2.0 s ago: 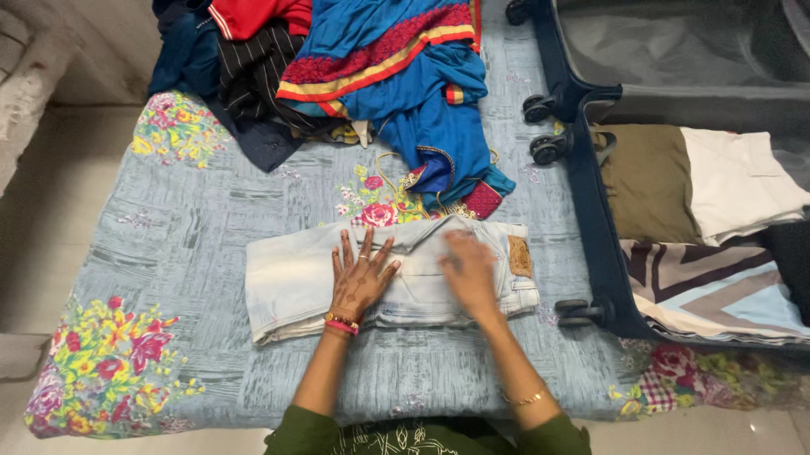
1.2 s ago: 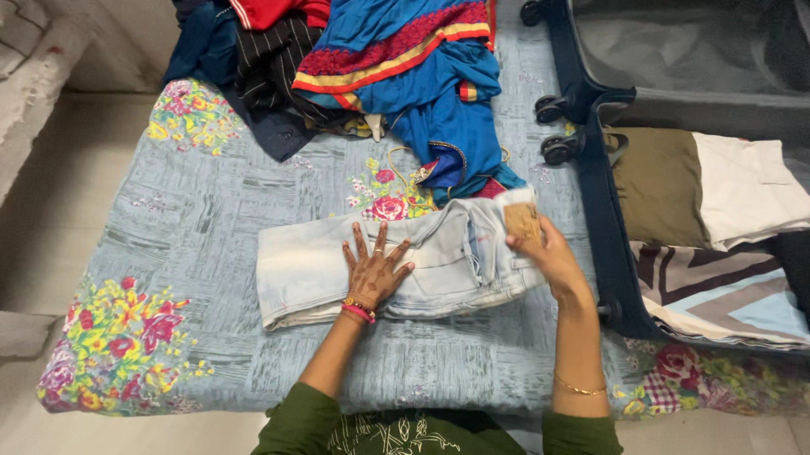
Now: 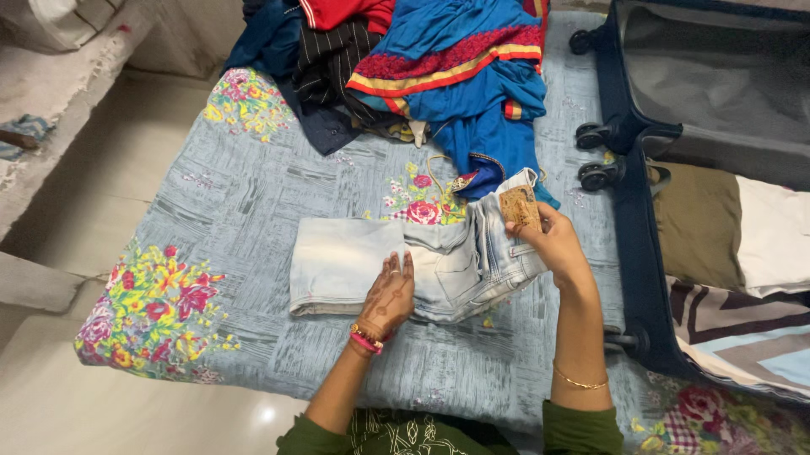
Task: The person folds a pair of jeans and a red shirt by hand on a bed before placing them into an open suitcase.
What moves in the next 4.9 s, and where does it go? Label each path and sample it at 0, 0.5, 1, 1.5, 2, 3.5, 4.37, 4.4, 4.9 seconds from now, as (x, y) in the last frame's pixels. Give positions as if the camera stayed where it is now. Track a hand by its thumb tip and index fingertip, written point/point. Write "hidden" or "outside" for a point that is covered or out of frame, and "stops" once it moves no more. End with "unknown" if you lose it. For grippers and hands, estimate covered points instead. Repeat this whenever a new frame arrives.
light blue jeans: (420, 265) (405, 263) (375, 247) (359, 250) (356, 254) (366, 255) (429, 285) (438, 284) (617, 268)
left hand: (403, 289)/(404, 251) (405, 265)/(401, 249) (280, 218)/(327, 218) (317, 251)/(320, 226) (306, 256)/(298, 221) (327, 247)/(292, 226) (389, 299)/(385, 241) (396, 300)/(392, 241) (556, 271)/(571, 205)
right hand: (511, 228)/(513, 212) (470, 218)/(474, 200) (324, 232)/(327, 212) (362, 237)/(352, 214) (372, 258)/(368, 245) (405, 266)/(429, 227) (476, 311)/(485, 260) (483, 313)/(494, 261) (670, 328)/(701, 275)

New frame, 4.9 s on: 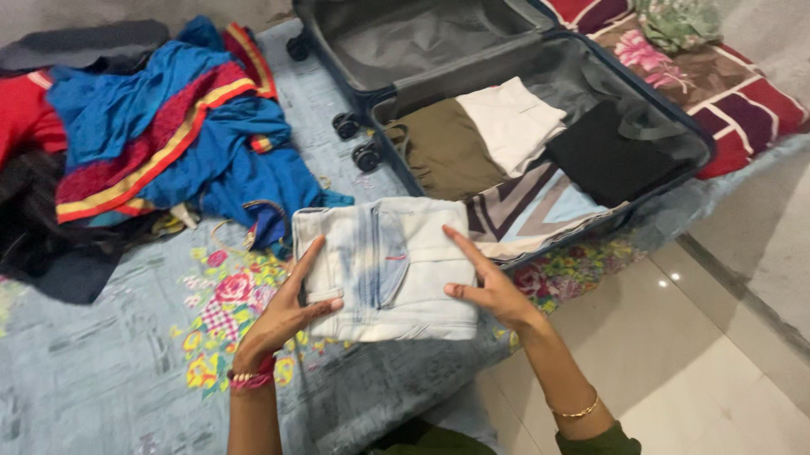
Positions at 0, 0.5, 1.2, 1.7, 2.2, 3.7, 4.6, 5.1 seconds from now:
light blue jeans: (386, 269) (465, 218) (523, 142) (551, 110) (545, 115) (541, 111) (518, 102) (518, 102)
left hand: (343, 306)/(323, 239) (429, 223)/(423, 166) (506, 158)/(482, 106) (547, 136)/(505, 94) (548, 134)/(509, 92) (561, 131)/(550, 105) (493, 162)/(490, 137) (456, 149)/(450, 119)
right hand: (446, 293)/(445, 232) (526, 230)/(531, 184) (571, 132)/(573, 89) (589, 93)/(581, 58) (586, 98)/(575, 70) (548, 102)/(558, 92) (531, 134)/(541, 120) (480, 147)/(488, 122)

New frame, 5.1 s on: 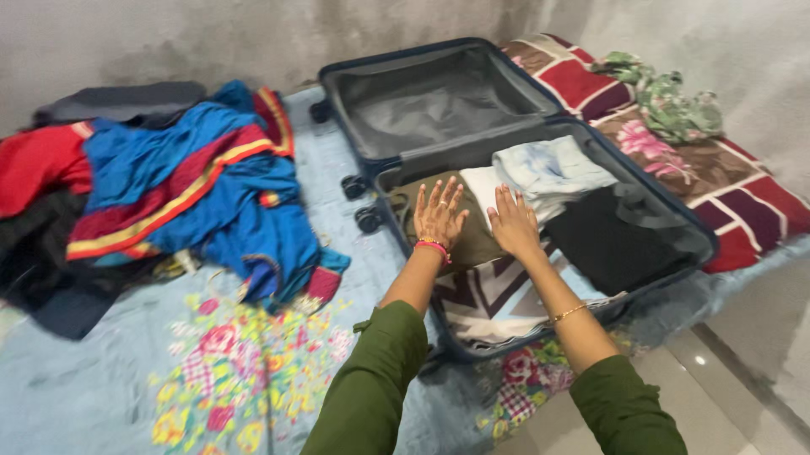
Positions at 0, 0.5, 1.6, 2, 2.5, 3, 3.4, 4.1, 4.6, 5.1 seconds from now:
red polo shirt: (43, 164) (43, 164) (43, 164) (43, 164) (26, 174) (55, 208) (76, 287) (235, 388) (236, 377) (239, 369)
left hand: (466, 213)/(461, 184) (315, 222)/(299, 193) (75, 240)/(32, 218) (48, 207)/outside (27, 219)/(20, 199) (84, 271)/(69, 258) (141, 338)/(135, 336) (289, 417)/(303, 409) (234, 422)/(250, 414) (241, 425)/(235, 403)
right hand: (490, 212)/(500, 188) (352, 210)/(355, 180) (82, 229)/(68, 198) (48, 197)/(23, 161) (66, 187)/(45, 178) (95, 229)/(62, 224) (129, 327)/(104, 320) (328, 355)/(323, 362) (257, 442)/(254, 392) (293, 395)/(288, 381)

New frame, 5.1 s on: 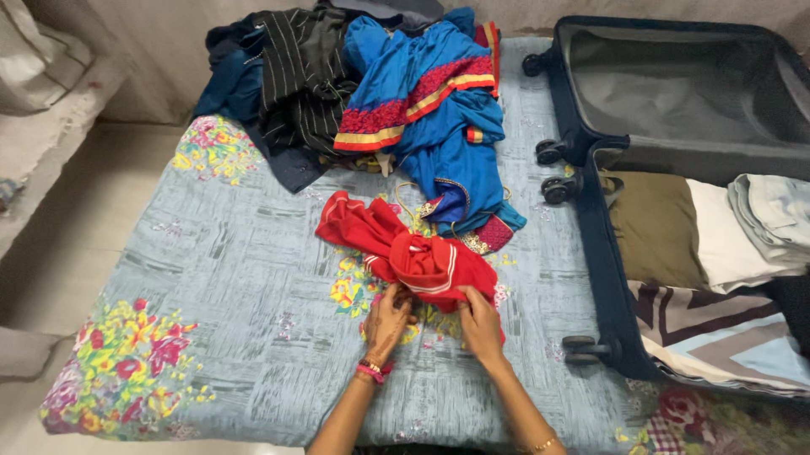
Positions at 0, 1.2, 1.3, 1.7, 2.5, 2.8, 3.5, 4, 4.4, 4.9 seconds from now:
red polo shirt: (415, 259) (452, 281) (462, 279) (467, 271) (470, 270) (459, 272) (440, 302) (431, 302) (432, 304) (424, 266)
left hand: (409, 303)/(405, 284) (400, 273)/(387, 251) (407, 268)/(397, 242) (412, 291)/(408, 266) (416, 258)/(423, 239) (396, 266)/(395, 260) (366, 294)/(355, 276) (379, 245)/(367, 225) (360, 238)/(356, 231) (316, 210)/(305, 207)
right hand: (460, 301)/(458, 288) (548, 310)/(542, 300) (576, 302)/(564, 304) (539, 316)/(559, 293) (507, 293)/(498, 303) (484, 306)/(489, 317) (464, 349)/(466, 353) (448, 243)/(453, 233) (459, 251)/(463, 239) (529, 214)/(540, 203)

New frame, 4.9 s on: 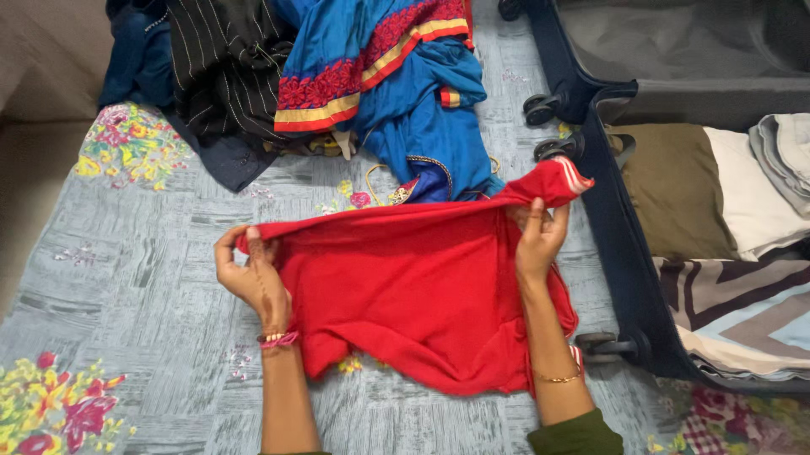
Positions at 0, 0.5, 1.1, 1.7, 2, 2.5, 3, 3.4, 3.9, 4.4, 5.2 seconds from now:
red polo shirt: (405, 284) (409, 275) (414, 275) (409, 282) (408, 276) (402, 292) (390, 306) (389, 307) (376, 313) (380, 309) (364, 299)
left hand: (256, 226)/(243, 222) (350, 255)/(341, 227) (400, 302)/(402, 295) (333, 310)/(321, 291) (299, 348)/(280, 306) (233, 337)/(217, 315) (157, 375)/(164, 359) (241, 358)/(216, 350) (170, 404)/(183, 396) (176, 398)/(177, 388) (194, 388)/(195, 375)
right hand: (532, 202)/(543, 186) (505, 219)/(515, 197) (540, 222)/(549, 214) (375, 347)/(370, 317) (399, 300)/(393, 291) (383, 350)/(377, 334) (353, 405)/(341, 386) (350, 414)/(338, 402) (347, 427)/(341, 423) (336, 399)/(331, 395) (231, 220)/(237, 210)

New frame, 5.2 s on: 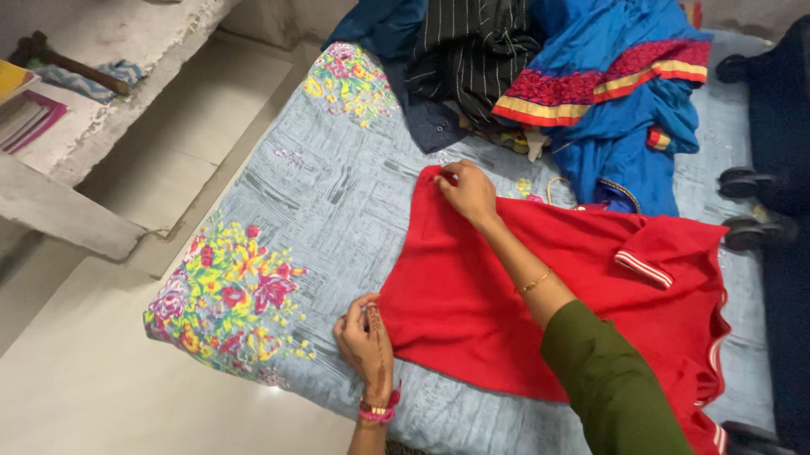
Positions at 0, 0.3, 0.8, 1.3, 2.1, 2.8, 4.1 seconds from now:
left hand: (372, 308)/(373, 297) (374, 311)/(375, 302) (367, 317)/(354, 298) (374, 319)/(359, 299) (374, 315)/(367, 294) (513, 311)/(504, 273) (625, 426)/(638, 376)
right hand: (439, 180)/(444, 173) (436, 173)/(439, 166) (454, 116)/(451, 120) (434, 147)/(439, 146) (421, 244)/(436, 207) (564, 335)/(593, 302) outside/(697, 451)

